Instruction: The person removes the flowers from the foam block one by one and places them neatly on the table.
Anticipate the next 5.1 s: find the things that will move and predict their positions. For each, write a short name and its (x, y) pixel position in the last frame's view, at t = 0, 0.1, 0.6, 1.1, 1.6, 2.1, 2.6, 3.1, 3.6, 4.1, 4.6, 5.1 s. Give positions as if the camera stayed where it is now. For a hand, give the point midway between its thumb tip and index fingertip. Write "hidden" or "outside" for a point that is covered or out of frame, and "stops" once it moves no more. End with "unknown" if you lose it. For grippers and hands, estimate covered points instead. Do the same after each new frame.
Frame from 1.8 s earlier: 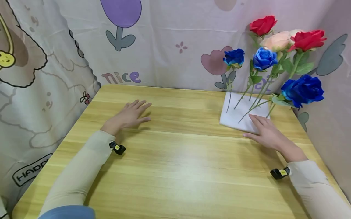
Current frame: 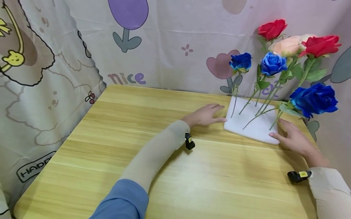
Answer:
white foam block with flowers: (252, 120) (252, 120) (252, 119) (251, 119) (249, 120) (247, 121) (243, 123) (239, 125) (234, 127) (226, 129) (218, 129) (216, 130)
small dark blue rose: (241, 63) (241, 63) (241, 63) (241, 63) (238, 64) (234, 66) (228, 69) (220, 72) (212, 74) (200, 77) (190, 77) (188, 77)
large dark blue rose: (312, 102) (312, 102) (312, 102) (312, 103) (312, 105) (312, 106) (313, 112) (310, 117) (303, 121) (285, 127) (273, 126) (265, 127)
lighter blue rose: (273, 65) (273, 65) (273, 65) (273, 66) (271, 67) (267, 67) (261, 69) (253, 71) (246, 73) (235, 76) (225, 76) (223, 76)
left hand: (223, 113) (226, 113) (233, 114) (234, 117) (231, 116) (227, 118) (223, 124) (217, 128) (211, 131) (203, 134) (195, 134) (192, 133)
right hand: (274, 126) (274, 126) (269, 128) (267, 131) (265, 133) (263, 132) (258, 135) (253, 137) (248, 139) (241, 141) (233, 141) (236, 140)

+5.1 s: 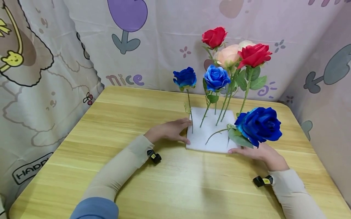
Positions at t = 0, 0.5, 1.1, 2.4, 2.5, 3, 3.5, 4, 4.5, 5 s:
small dark blue rose: (185, 79) (184, 80) (184, 79) (184, 75) (185, 75) (181, 73) (170, 67) (164, 66) (161, 71) (163, 76)
left hand: (188, 133) (190, 126) (190, 122) (190, 122) (190, 122) (190, 120) (187, 116) (178, 118) (168, 122) (166, 127)
right hand: (231, 140) (231, 140) (231, 141) (226, 141) stops

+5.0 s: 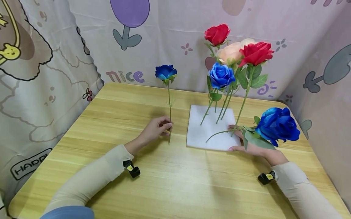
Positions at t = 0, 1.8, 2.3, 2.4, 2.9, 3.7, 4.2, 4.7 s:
small dark blue rose: (166, 74) (185, 92) (189, 97) stops
left hand: (169, 125) (174, 130) (177, 131) (178, 131) (181, 132) (182, 132) (190, 130) (203, 135)

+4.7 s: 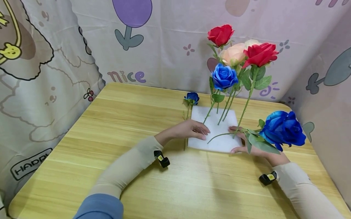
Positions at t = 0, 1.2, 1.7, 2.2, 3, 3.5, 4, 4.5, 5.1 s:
large dark blue rose: (281, 130) (282, 129) (279, 115) (282, 105) (289, 105) (286, 92) (260, 77) (227, 60) (204, 54)
left hand: (205, 137) (212, 141) (211, 140) (211, 139) (211, 137) (205, 136) (193, 135) (182, 133) (173, 133)

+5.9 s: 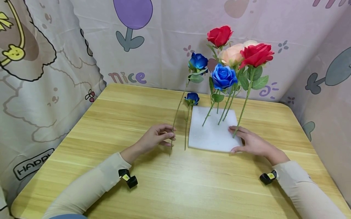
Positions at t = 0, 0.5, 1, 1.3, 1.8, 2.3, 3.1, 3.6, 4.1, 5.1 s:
large dark blue rose: (198, 64) (197, 72) (191, 79) (185, 84) (181, 93) (181, 95) stops
left hand: (171, 134) (172, 135) (172, 135) (170, 136) (167, 138) (165, 138) (167, 137) (165, 136) (165, 131) (184, 121)

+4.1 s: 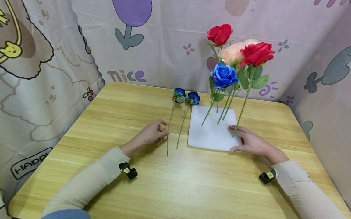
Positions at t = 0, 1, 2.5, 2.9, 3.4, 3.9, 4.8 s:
lighter blue rose: (224, 77) (224, 77) (225, 78) (226, 78) (229, 76) (229, 74) (226, 69)
left hand: (165, 130) (184, 120) (201, 120) (204, 120) (205, 120) (205, 119) (205, 116)

